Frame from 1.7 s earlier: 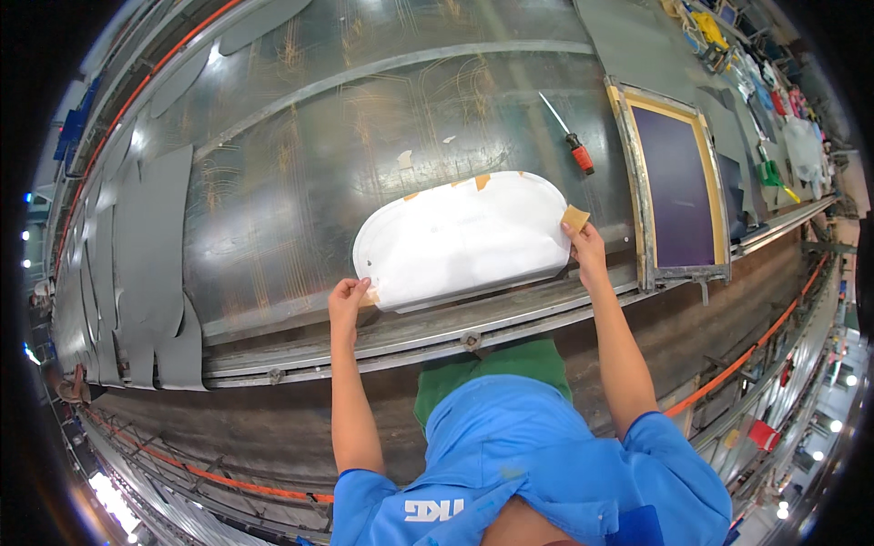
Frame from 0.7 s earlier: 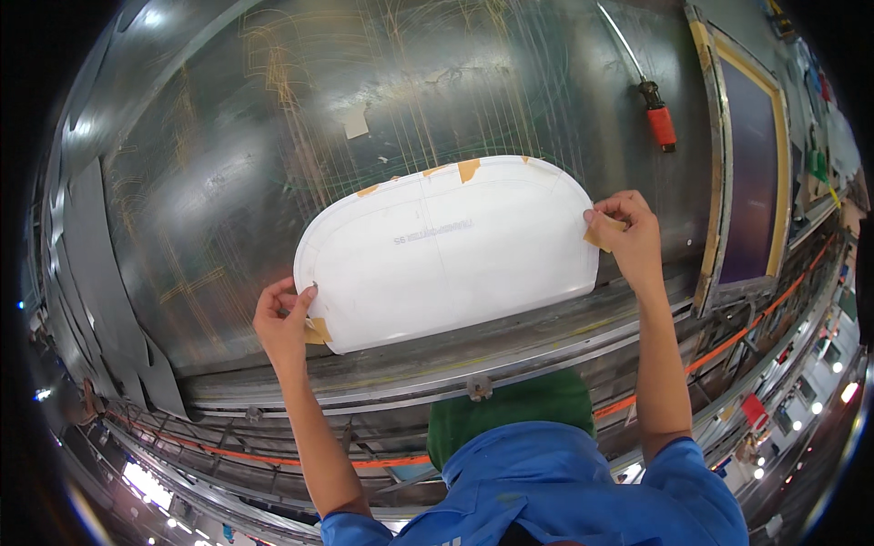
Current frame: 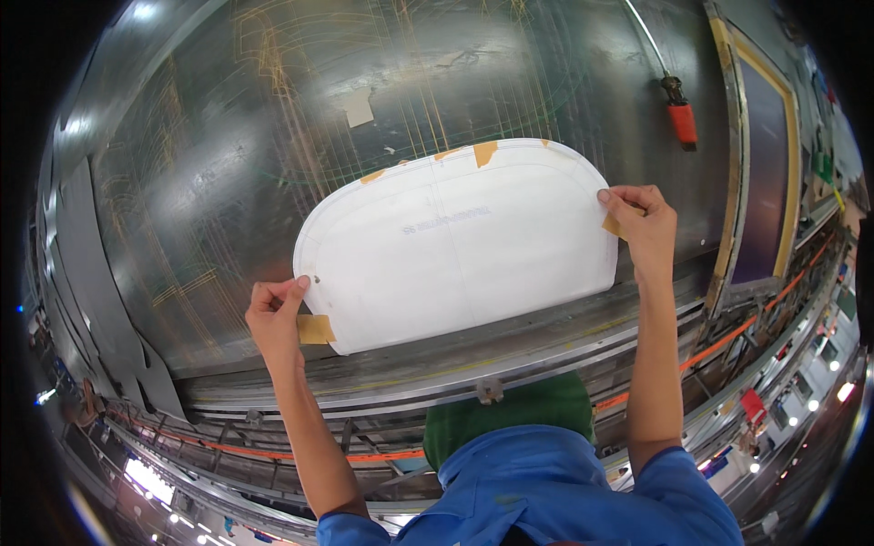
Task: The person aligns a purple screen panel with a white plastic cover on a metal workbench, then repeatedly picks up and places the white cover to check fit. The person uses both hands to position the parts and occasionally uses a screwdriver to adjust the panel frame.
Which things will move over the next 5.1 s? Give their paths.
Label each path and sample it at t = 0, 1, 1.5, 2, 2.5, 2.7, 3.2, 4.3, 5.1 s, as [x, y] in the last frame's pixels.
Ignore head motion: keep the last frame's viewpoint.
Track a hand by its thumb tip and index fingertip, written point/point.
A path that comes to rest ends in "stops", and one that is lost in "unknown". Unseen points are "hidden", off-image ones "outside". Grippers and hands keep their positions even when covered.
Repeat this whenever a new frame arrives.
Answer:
left hand: [304, 279]/[297, 286] [299, 277]/[290, 290] [290, 280]/[283, 293] [290, 283]/[282, 297] [302, 280]/[293, 292] [304, 280]/[296, 290] [306, 279]/[297, 287] [359, 353]/[348, 358] [380, 345]/[351, 328]
right hand: [603, 198]/[610, 195] [598, 202]/[609, 196] [598, 204]/[605, 205] [599, 202]/[608, 199] [606, 201]/[613, 195] [609, 201]/[617, 195] [612, 199]/[618, 196] [637, 182]/[642, 186] [636, 179]/[639, 183]

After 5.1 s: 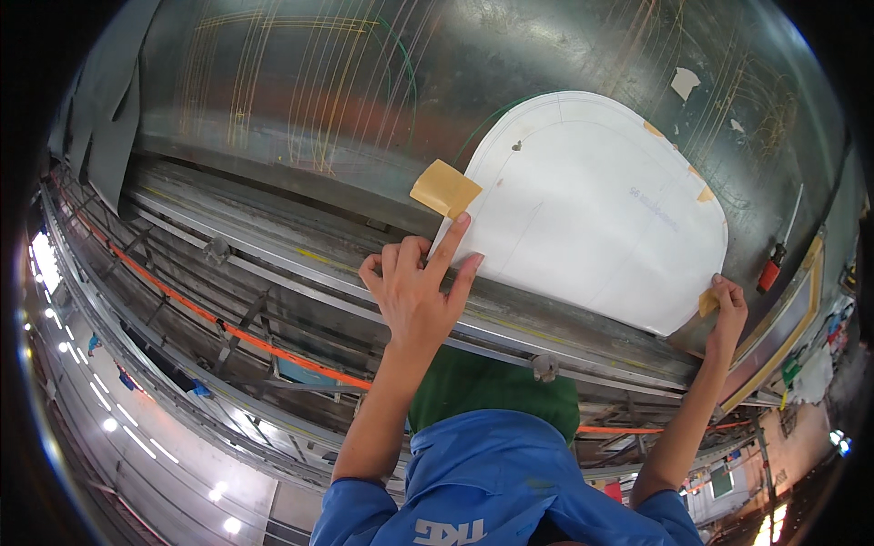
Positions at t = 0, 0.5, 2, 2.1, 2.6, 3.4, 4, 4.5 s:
white rounded template sheet with tape tabs: [610, 213] [611, 217] [606, 225] [605, 225] [558, 214] [595, 210] [603, 213] [589, 221]
left hand: [471, 258]/[460, 219] [468, 260]/[457, 220] [440, 258]/[420, 221] [440, 258]/[419, 221] [438, 249]/[418, 207] [398, 230]/[381, 192] [422, 244]/[409, 202] [432, 255]/[416, 216]
right hand: [718, 280]/[716, 283] [712, 282]/[709, 286] [705, 281]/[704, 283] [702, 280]/[706, 280] [659, 345]/[665, 346] [667, 302]/[671, 317] stops

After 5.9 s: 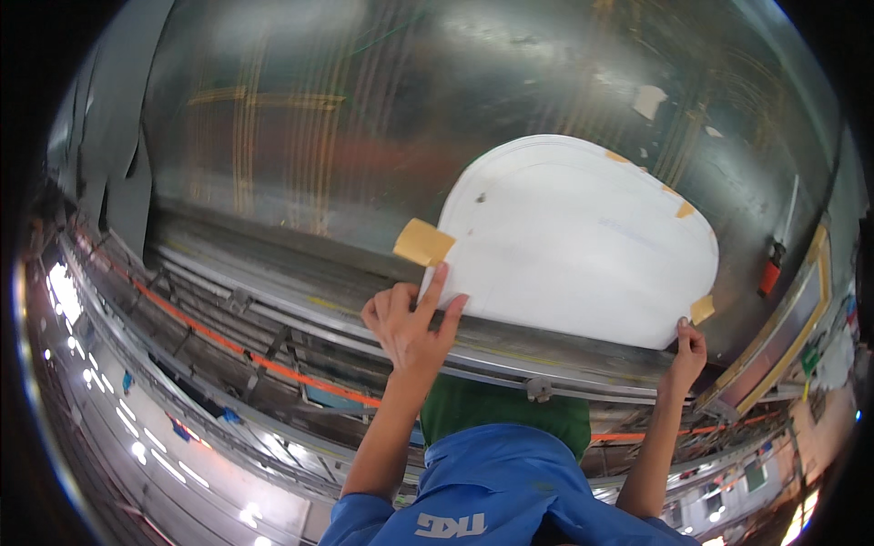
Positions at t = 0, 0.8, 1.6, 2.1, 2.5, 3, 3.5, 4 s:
left hand: [460, 299]/[443, 267] [405, 283]/[387, 252] [411, 282]/[390, 251] [429, 295]/[408, 262] [438, 299]/[417, 267] [436, 301]/[416, 269] [440, 306]/[423, 273] [465, 303]/[448, 270]
right hand: [683, 320]/[681, 328] [664, 317]/[666, 326] [665, 318]/[674, 322] [658, 314]/[638, 284] [656, 305]/[638, 265] [618, 270]/[646, 229] [587, 275]/[621, 218] [595, 273]/[643, 214]

